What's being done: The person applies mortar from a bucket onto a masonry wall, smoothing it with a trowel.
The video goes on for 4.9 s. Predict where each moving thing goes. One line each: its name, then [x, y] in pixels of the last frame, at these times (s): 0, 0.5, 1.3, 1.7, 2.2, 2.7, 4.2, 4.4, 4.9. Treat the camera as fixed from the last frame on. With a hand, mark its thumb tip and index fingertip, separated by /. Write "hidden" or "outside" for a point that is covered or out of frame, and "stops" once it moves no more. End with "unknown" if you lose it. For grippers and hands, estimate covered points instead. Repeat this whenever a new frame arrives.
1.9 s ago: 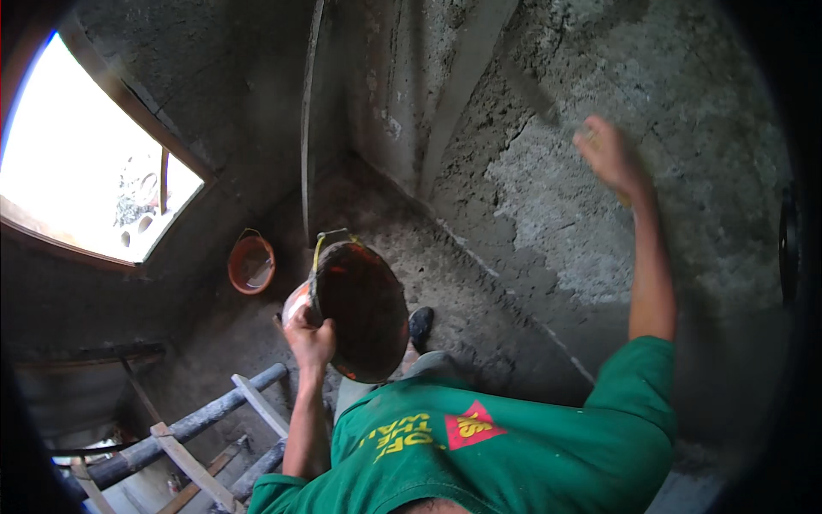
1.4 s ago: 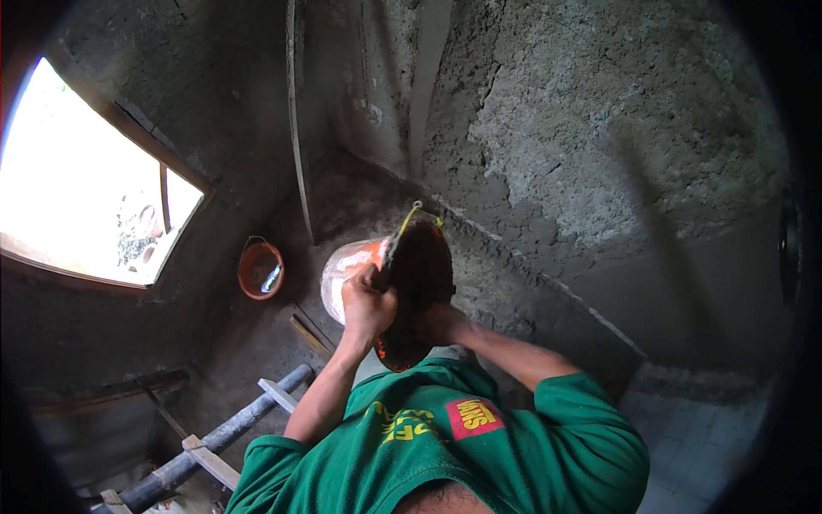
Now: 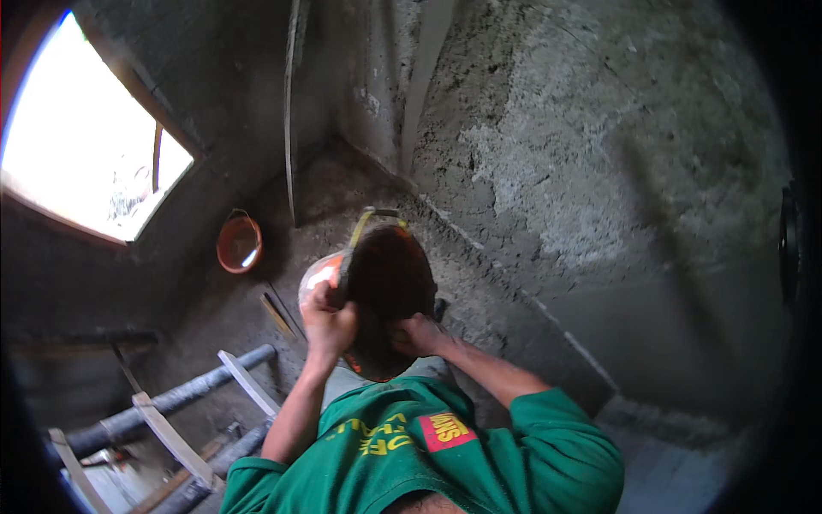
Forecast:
mortar-coated orange bucket: [379, 296] [356, 307] [401, 331] [380, 335] [391, 349] [416, 355] [400, 368] [404, 376] [359, 365]
wooden-handled trowel: [470, 153] [485, 136] [455, 236] [430, 308] [489, 234] hidden [421, 386] [408, 381] [375, 366]
left hand: [347, 300]/[344, 295] [339, 329]/[333, 318] [383, 333]/[368, 339] [360, 360]/[353, 342] [363, 357]/[352, 340] [394, 359]/[382, 366] [356, 365]/[345, 371] [360, 375]/[341, 379] [315, 362]/[302, 366]
right hand: [395, 342]/[391, 333] [492, 151]/[497, 155] [407, 372]/[405, 364] [470, 314]/[468, 304] [534, 254]/[529, 235] [421, 367]/[420, 360] [418, 400]/[414, 388] [381, 385]/[375, 365] [397, 378]/[396, 373]

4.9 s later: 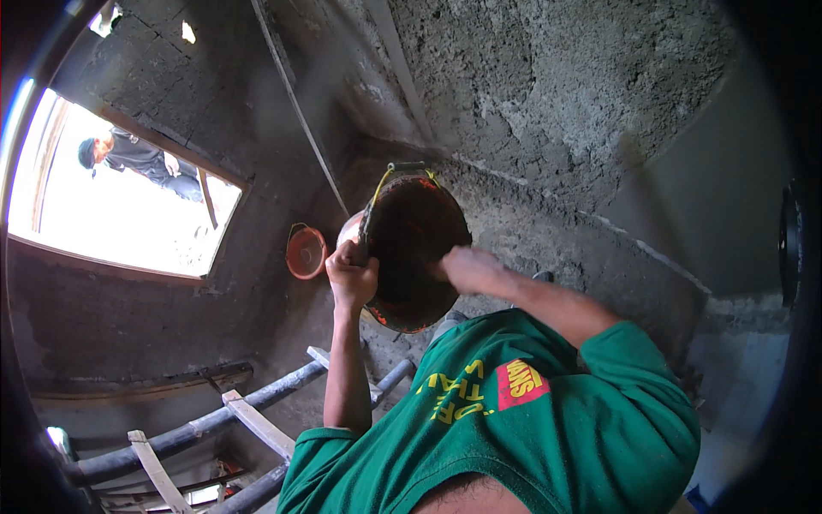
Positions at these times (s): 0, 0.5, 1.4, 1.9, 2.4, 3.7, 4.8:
mortar-coated orange bucket: [408, 251] [404, 264] [411, 272] [410, 282] [414, 276] [416, 268] [414, 240]
wooden-handled trowel: [434, 270] hidden hidden hidden hidden [501, 71] [454, 285]
left hand: [369, 258]/[357, 263] [371, 269]/[360, 276] [375, 282]/[372, 277] [375, 292]/[364, 298] [397, 270]/[388, 270] [402, 296]/[399, 294] [410, 249]/[400, 252]
right hand: [457, 275]/[457, 273] [445, 293]/[441, 287] [443, 296]/[445, 296] [434, 327]/[436, 320] [471, 272]/[469, 264] [511, 88]/[514, 84] [459, 291]/[451, 281]

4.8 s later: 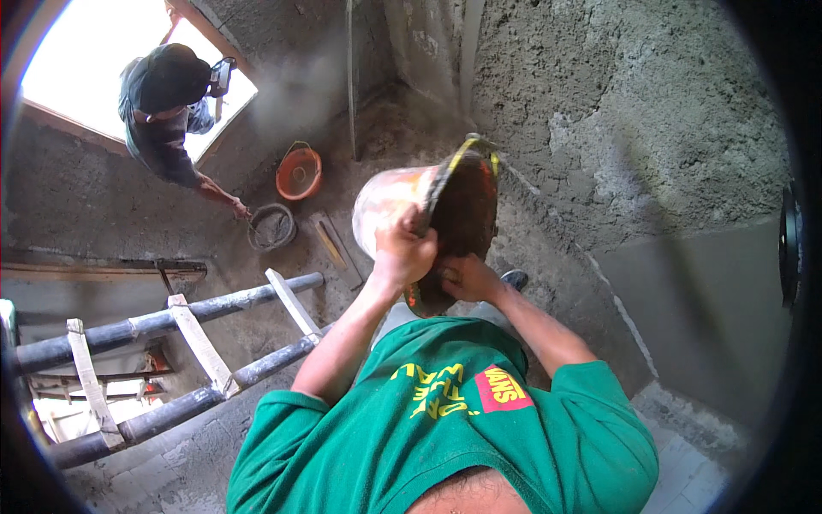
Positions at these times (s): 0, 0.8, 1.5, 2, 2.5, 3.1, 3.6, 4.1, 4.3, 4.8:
mortar-coated orange bucket: [432, 221] [475, 227] [453, 256] [418, 240] [400, 237] [420, 240] [387, 224] [370, 238] [365, 246] [356, 238]
wooden-handled trowel: [444, 274] [645, 14] hidden hidden hidden hidden [403, 250] [493, 122] [577, 18] [558, 202]
left hand: [423, 228]/[413, 228] [441, 235]/[436, 225] [408, 236]/[398, 234] [374, 233]/[357, 232] [359, 239]/[343, 240] [414, 233]/[406, 230] [358, 231]/[351, 224] [342, 255]/[332, 237] [333, 266]/[323, 260] [315, 234]/[302, 230]
right hand: [447, 282]/[443, 268] [655, 41]/[657, 47] [437, 273]/[434, 266] [439, 279]/[430, 266] [420, 269]/[418, 258] [446, 271]/[448, 263] [426, 276]/[429, 264] [546, 127]/[548, 125] [596, 16]/[604, 22] [555, 211]/[558, 214]

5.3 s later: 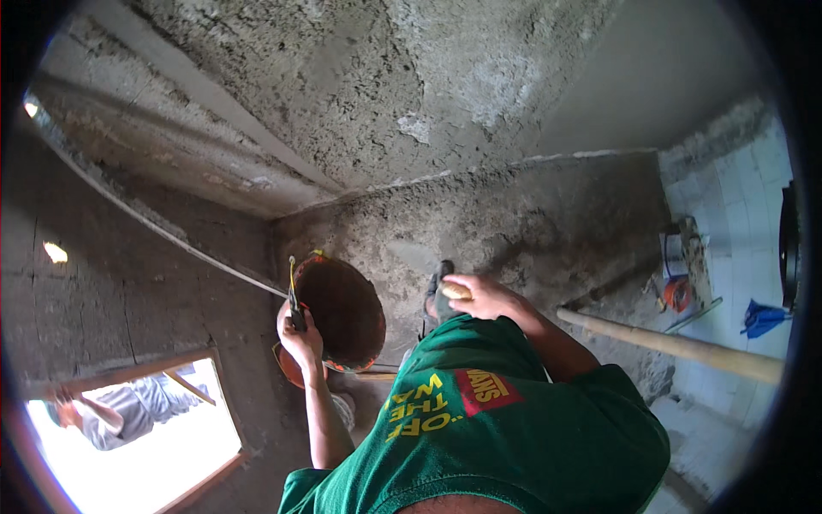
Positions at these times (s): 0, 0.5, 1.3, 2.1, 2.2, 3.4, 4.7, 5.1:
mortar-coated orange bucket: [338, 314] [318, 205] [260, 205] [218, 234] [216, 235] [224, 218] [241, 201] [239, 193]
wooden-handled trowel: [448, 297] [329, 242] [290, 213] [272, 245] [269, 247] [458, 129] [277, 228] [264, 229]
left hand: [306, 316]/[297, 309] [276, 210]/[262, 232] [229, 195]/[217, 208] [202, 241]/[185, 251] [201, 242]/[184, 252] [189, 212]/[183, 221] [214, 197]/[203, 204] [213, 191]/[201, 202]
right hand: [451, 303]/[446, 282] [344, 259]/[340, 251] [298, 244]/[298, 223] [275, 273]/[286, 266] [272, 273]/[282, 266] [385, 100]/[429, 107] [282, 251]/[289, 245] [258, 251]/[271, 252]

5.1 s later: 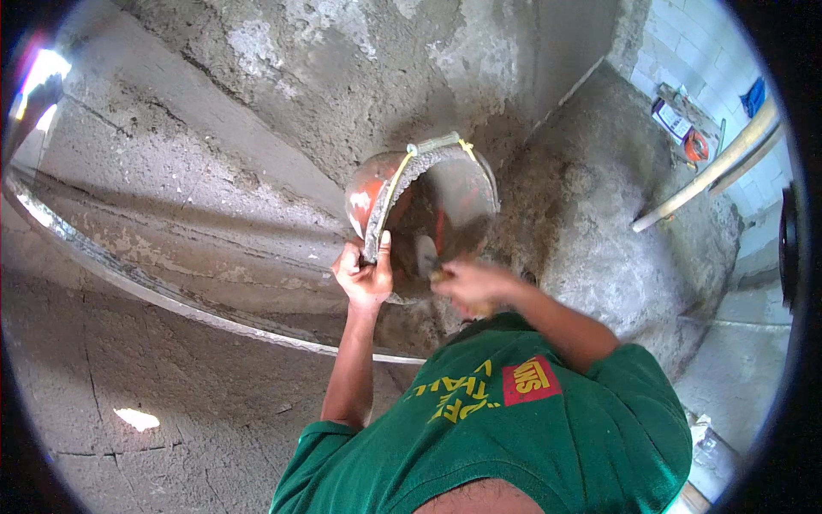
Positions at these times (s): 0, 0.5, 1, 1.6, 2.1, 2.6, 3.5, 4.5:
mortar-coated orange bucket: [421, 218] [438, 231] [410, 264] [428, 370] [487, 477] outside hidden hidden
wooden-handled trowel: [434, 265] [436, 282] [493, 161] [463, 73] [536, 218] [527, 240] [499, 305] [545, 269]
grey mortar-filled bucket: hidden hidden hidden hidden hidden [510, 446] [510, 446] [508, 417]
left hand: [384, 234]/[370, 257] [390, 248]/[372, 266] [368, 272]/[361, 284] [395, 410]/[387, 416] [482, 513]/outside outside [492, 451]/[500, 462] [508, 427]/[517, 434]
right hand: [443, 287]/[451, 284] [441, 296]/[426, 294] [511, 179]/[486, 170] [474, 98]/[475, 96] [542, 235]/[540, 229] [530, 245]/[530, 240] [510, 309]/[508, 301] [561, 281]/[564, 273]

